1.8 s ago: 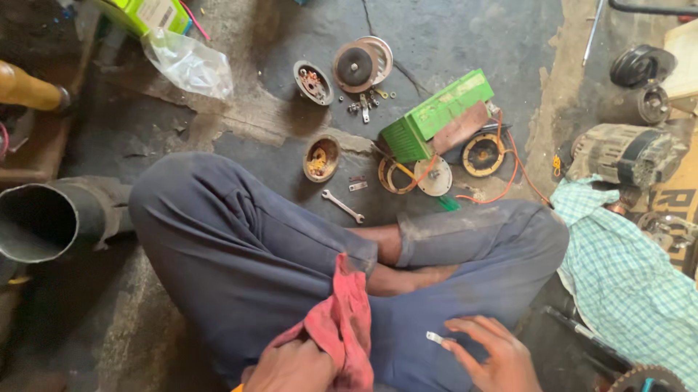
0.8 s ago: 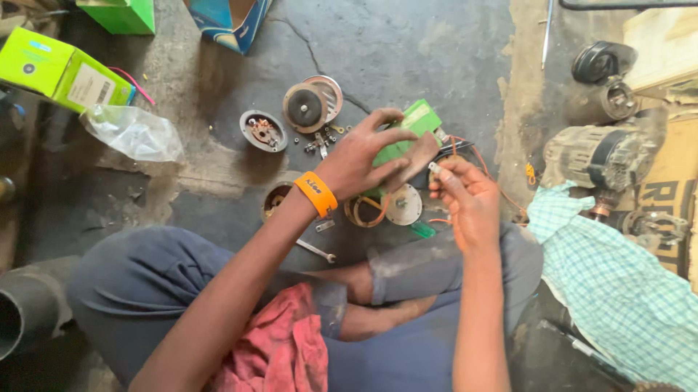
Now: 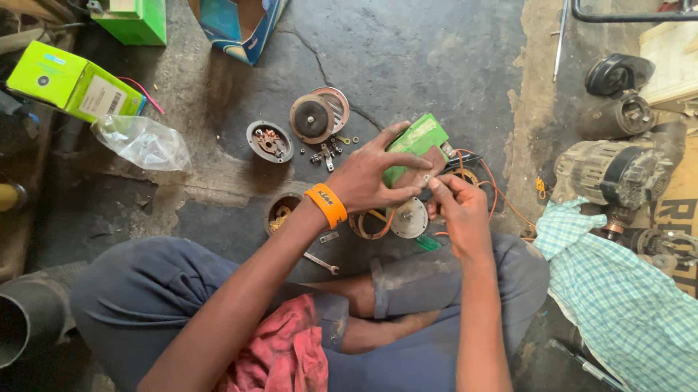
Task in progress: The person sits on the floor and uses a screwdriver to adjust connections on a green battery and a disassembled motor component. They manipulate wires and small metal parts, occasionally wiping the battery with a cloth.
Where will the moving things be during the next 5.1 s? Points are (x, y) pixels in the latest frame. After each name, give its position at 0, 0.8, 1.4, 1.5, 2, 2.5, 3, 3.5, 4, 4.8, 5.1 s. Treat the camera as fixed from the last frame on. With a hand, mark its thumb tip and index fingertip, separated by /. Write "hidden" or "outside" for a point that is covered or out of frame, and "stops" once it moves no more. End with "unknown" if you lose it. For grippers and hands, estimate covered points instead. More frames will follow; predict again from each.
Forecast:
long metal contact strip: (429, 180) (434, 183) (434, 172) (423, 198) (414, 197) (444, 175) (431, 181) (422, 186) (414, 194) (437, 185) (429, 183)
right hand: (433, 182)/(426, 190) (431, 183)/(424, 194) (434, 186)/(426, 197) (429, 192)/(423, 201) (425, 194)/(417, 205) (445, 182)/(439, 184) (433, 191)/(434, 175) (428, 187)/(416, 196) (426, 188)/(419, 199) (444, 189)/(431, 199) (437, 187)/(425, 189)

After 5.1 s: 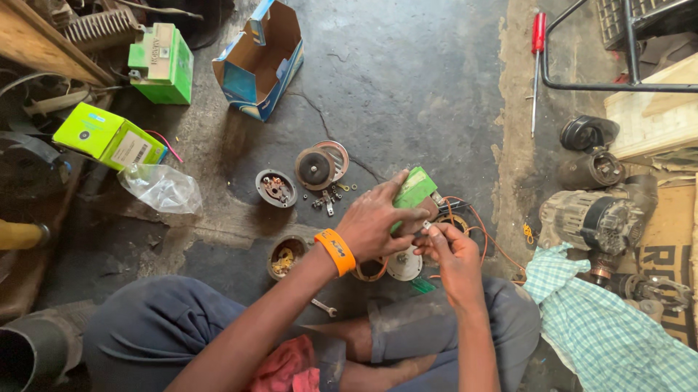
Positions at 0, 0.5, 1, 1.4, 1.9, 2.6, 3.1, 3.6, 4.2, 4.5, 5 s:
long metal contact strip: (426, 226) (422, 231) (422, 234) (423, 225) (424, 215) (428, 219) (435, 228) (427, 221) (427, 220) (429, 214) (412, 228)
right hand: (434, 231)/(423, 232) (430, 233)/(420, 239) (426, 231)/(420, 244) (422, 233)/(416, 245) (420, 224)/(418, 240) (425, 225)/(420, 242) (442, 228)/(424, 229) (431, 230)/(432, 223) (430, 228)/(423, 235) (430, 227)/(427, 237) (422, 231)/(424, 245)

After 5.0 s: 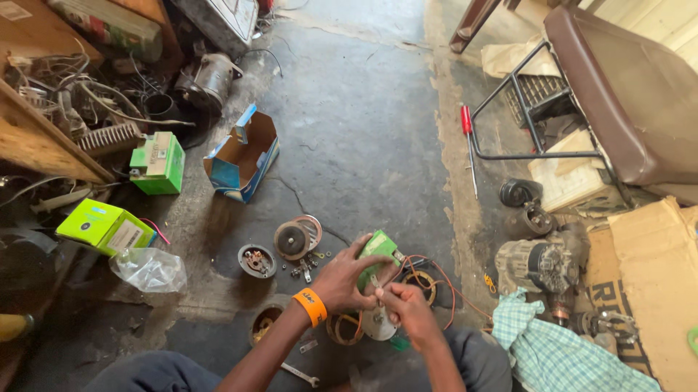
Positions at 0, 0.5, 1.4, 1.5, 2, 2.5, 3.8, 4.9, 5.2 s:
long metal contact strip: (376, 284) (374, 286) (381, 276) (378, 277) (373, 282) (377, 279) (392, 274) (388, 277) (388, 269)
right hand: (385, 286)/(389, 299) (381, 291)/(387, 301) (390, 282)/(391, 271) (388, 282)/(388, 276) (387, 282)/(383, 284) (386, 281)/(384, 289) (392, 281)/(385, 274) (387, 274)/(385, 285) (384, 281)/(380, 287)

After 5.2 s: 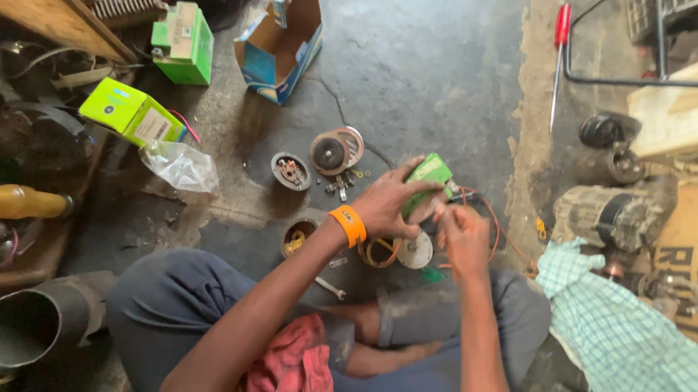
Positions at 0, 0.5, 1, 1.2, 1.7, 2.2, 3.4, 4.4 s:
long metal contact strip: (440, 206) (431, 215) (428, 219) (422, 223) (421, 219) (431, 208) stops

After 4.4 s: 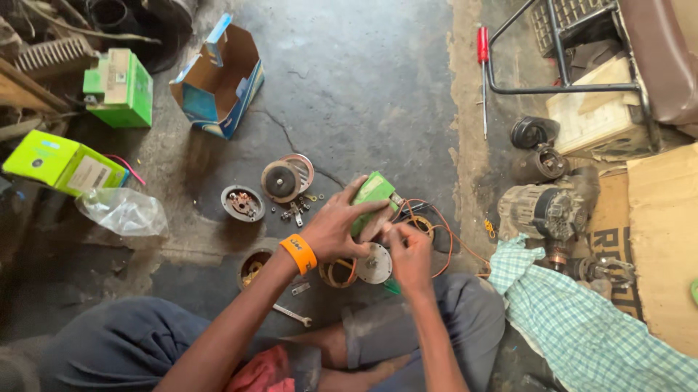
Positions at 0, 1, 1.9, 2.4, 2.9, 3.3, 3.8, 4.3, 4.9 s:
green battery with orange wires: (374, 195) (378, 201) (372, 196) (368, 188) (367, 186) (354, 195) stops
brown sandpaper strip: (376, 222) (380, 229) (379, 218) (367, 207) stops
long metal contact strip: (385, 223) (402, 226) (408, 224) (401, 228) (400, 226) (411, 233) (400, 242) (329, 295) (308, 306)
left hand: (369, 251)/(386, 200) (373, 254)/(391, 203) (372, 246)/(362, 178) (354, 226)/(358, 170) (363, 233)/(361, 170) (301, 222)/(291, 178) (273, 240)/(258, 220) (283, 242)/(271, 223) (285, 241)/(276, 227)
right hand: (382, 231)/(382, 247) (399, 228)/(397, 244) (411, 227)/(402, 223) (406, 237)/(394, 226) (407, 234)/(395, 224) (420, 232)/(406, 231) (405, 235)/(392, 239) (327, 306)/(335, 305) (320, 302)/(321, 296)

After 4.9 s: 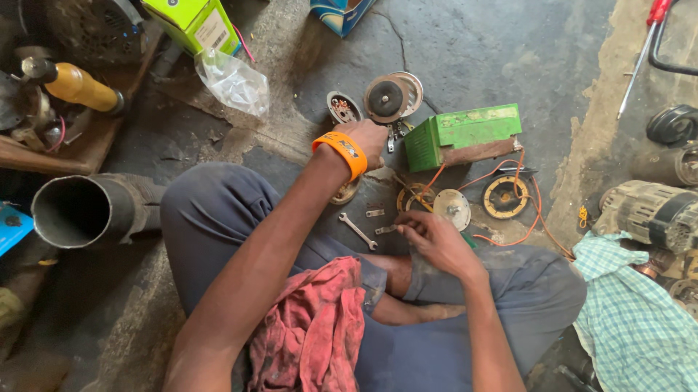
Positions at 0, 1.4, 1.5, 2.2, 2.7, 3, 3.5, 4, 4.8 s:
green battery with orange wires: (462, 137) (462, 137) (462, 137) (462, 137) (462, 137) (462, 137) (462, 137) (462, 137) (487, 130)
round metal diaphragm disc: (452, 209) (452, 209) (452, 209) (452, 209) (490, 209) (510, 207) (500, 192) stops
left hand: (380, 162)/(373, 147) (363, 155)/(364, 151) (363, 154)/(364, 150) (370, 107)/(372, 107) (364, 112)/(366, 110) (365, 113)/(367, 112) (365, 114)/(367, 113) (366, 115)/(368, 114) (486, 158)/(499, 150)
right hand: (400, 230)/(399, 225) (418, 232)/(412, 231) (425, 228)/(418, 225) (386, 196)/(394, 174) (483, 218)/(491, 192) (498, 216)/(500, 196) (444, 227)/(448, 217) (418, 217)/(418, 203) (517, 183)/(509, 167)

